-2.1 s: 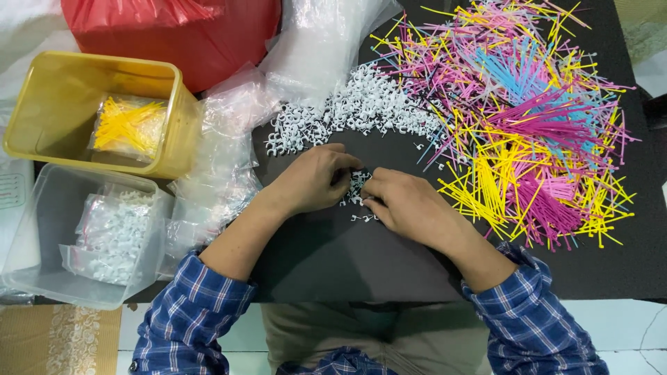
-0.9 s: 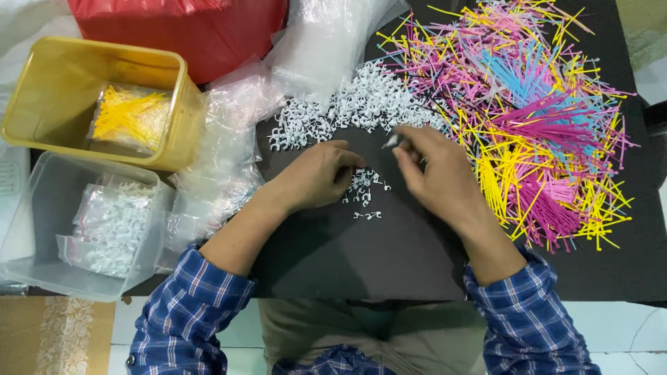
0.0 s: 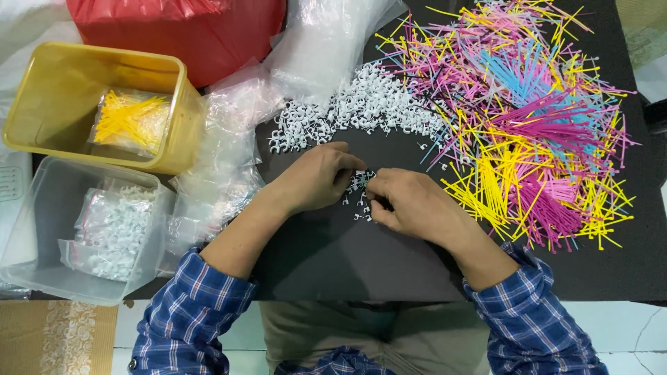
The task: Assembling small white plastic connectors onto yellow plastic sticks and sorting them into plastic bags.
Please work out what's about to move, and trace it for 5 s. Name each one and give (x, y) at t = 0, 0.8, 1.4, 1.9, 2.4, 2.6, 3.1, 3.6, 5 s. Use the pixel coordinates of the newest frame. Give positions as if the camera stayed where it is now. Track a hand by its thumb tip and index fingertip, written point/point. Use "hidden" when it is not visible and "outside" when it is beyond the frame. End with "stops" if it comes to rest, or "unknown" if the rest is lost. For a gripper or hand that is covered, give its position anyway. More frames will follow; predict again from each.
small heap of white plastic connectors: (360, 192) (367, 198) (362, 207) stops
left hand: (345, 171)/(363, 166) (353, 175)/(378, 163) (351, 187)/(375, 168) (343, 155)/(355, 135) (336, 143)/(350, 114) (337, 142)/(356, 127) (340, 130)/(344, 127) (332, 134)/(341, 127) (341, 152)/(355, 144)
right hand: (370, 199)/(379, 204) (391, 220)/(384, 210) (414, 180)/(410, 158) (388, 164)/(382, 147) (386, 141)/(372, 120) (386, 146)/(371, 129) (389, 140)/(380, 135) (384, 144)/(380, 138) (375, 152)/(366, 142)

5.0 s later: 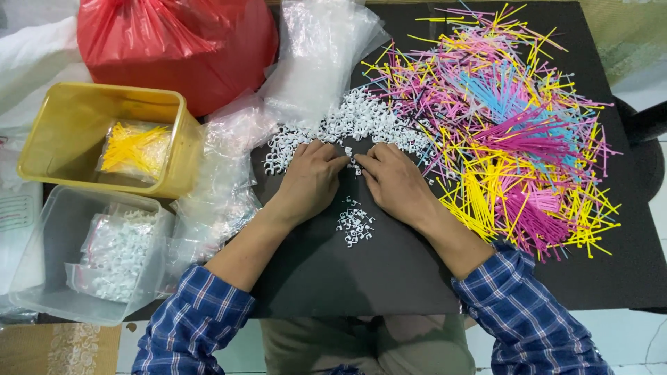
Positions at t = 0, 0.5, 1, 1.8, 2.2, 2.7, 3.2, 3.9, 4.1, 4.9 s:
left hand: (333, 171)/(346, 162) (338, 187)/(350, 182) (340, 192)/(352, 193) (334, 187)/(351, 172) (342, 200)/(358, 199) (338, 181)/(350, 176) (341, 171)/(349, 168) (305, 124)/(312, 109) (291, 109)/(291, 93) (264, 71)/(269, 68)
right hand: (365, 170)/(357, 161) (365, 189)/(359, 185) (364, 192)/(360, 190) (369, 189)/(359, 170) (369, 198)/(359, 190) (364, 199)/(363, 199) stops

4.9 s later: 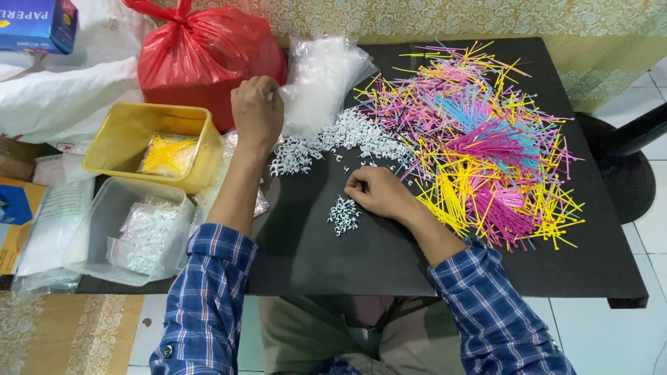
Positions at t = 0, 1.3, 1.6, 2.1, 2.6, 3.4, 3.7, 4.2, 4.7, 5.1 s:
long clear plastic bag: (311, 92) (326, 122) (327, 140) (324, 139) (309, 74) (341, 135) (338, 143) (323, 110) (316, 95) (316, 91)
left hand: (273, 92)/(276, 90) (292, 56)/(303, 66) (318, 117)/(298, 87) (272, 110)/(278, 109) (285, 125)/(262, 105) (334, 172)/(335, 159) (327, 172)/(332, 170) (327, 136)/(327, 137) (286, 93)/(293, 96) (283, 90)/(286, 92)
right hand: (349, 189)/(348, 189) (358, 159)/(354, 163) (356, 162)/(356, 163) (378, 141)/(374, 145) (369, 148)/(359, 147) (362, 166)/(360, 153) (356, 172)/(355, 158) (353, 167)/(357, 138) (349, 176)/(345, 158) (350, 175)/(347, 161)

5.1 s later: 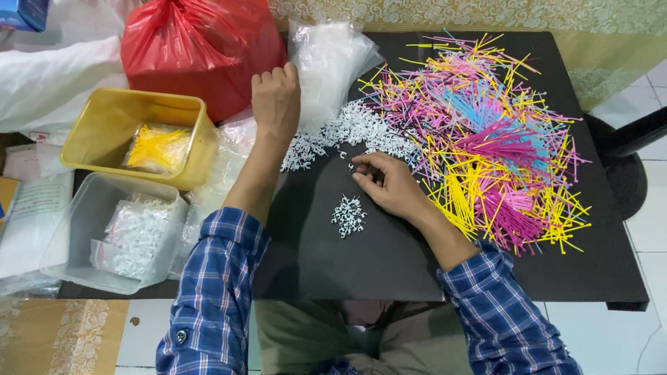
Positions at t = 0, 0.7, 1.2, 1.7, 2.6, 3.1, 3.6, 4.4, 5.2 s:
left hand: (284, 79)/(286, 81) (350, 171)/(353, 168) (357, 177)/(362, 170) (349, 170)/(357, 169) (339, 175)/(350, 163) (345, 183)/(354, 181) (342, 186)/(351, 183) (343, 234)/(339, 205) (337, 221)/(332, 190)
right hand: (357, 175)/(353, 159) (376, 165)/(372, 157) (383, 168)/(379, 161) (378, 166)/(373, 165) (374, 174)/(363, 166) (374, 186)/(363, 181) (398, 171)/(387, 165) (365, 227)/(356, 203) (390, 178)/(385, 163)

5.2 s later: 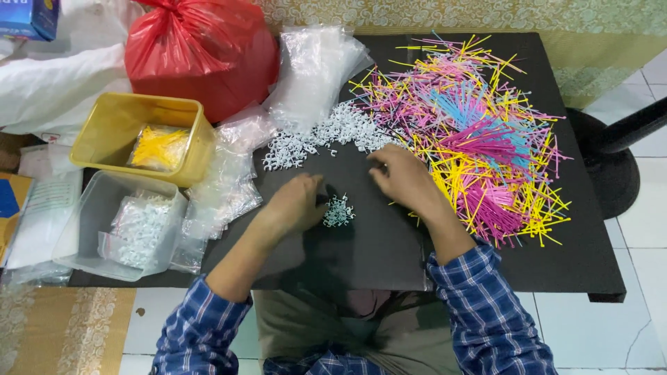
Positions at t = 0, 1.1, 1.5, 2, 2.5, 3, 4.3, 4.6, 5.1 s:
left hand: (324, 214)/(320, 185) (319, 139)/(325, 137) (324, 141)/(330, 140) (326, 158)/(332, 149) (323, 159)/(330, 154) (329, 193)/(330, 194) (281, 156)/(289, 152) (275, 166)/(283, 161) (282, 178)/(285, 176)
right hand: (374, 173)/(369, 159) (353, 168)/(352, 159) (333, 166)/(335, 156) (345, 162)/(344, 152) (340, 162)/(338, 156) (353, 194)/(343, 188) (345, 184)/(341, 176) stops

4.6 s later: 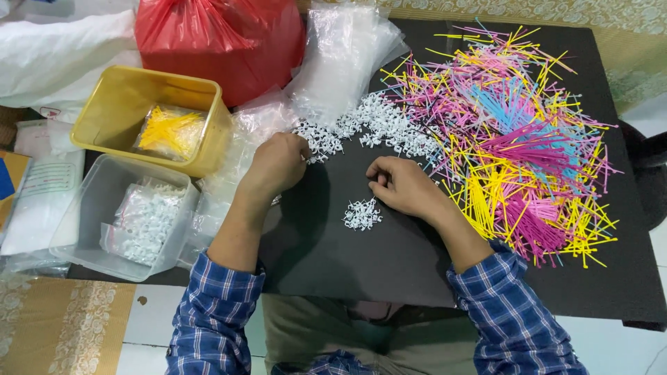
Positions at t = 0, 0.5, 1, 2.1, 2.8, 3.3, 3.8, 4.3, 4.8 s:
small clear zip bag: hidden hidden hidden hidden hidden (282, 118) (293, 116) (379, 155) (368, 159)
left hand: (297, 161)/(305, 156) (303, 174)/(307, 172) (304, 162)/(306, 162) (334, 188)/(338, 185) (352, 198)/(346, 181) (293, 131)/(284, 107) (300, 110)/(300, 110) (383, 170)/(388, 149) (373, 175)/(376, 147)
right hand: (374, 185)/(369, 177) (373, 186)/(369, 179) (373, 184)/(369, 177) (378, 191)/(372, 180) (371, 209)/(366, 189) (370, 193)/(367, 182) (364, 177)/(361, 174) (387, 148)/(382, 156) (383, 162)/(378, 161)

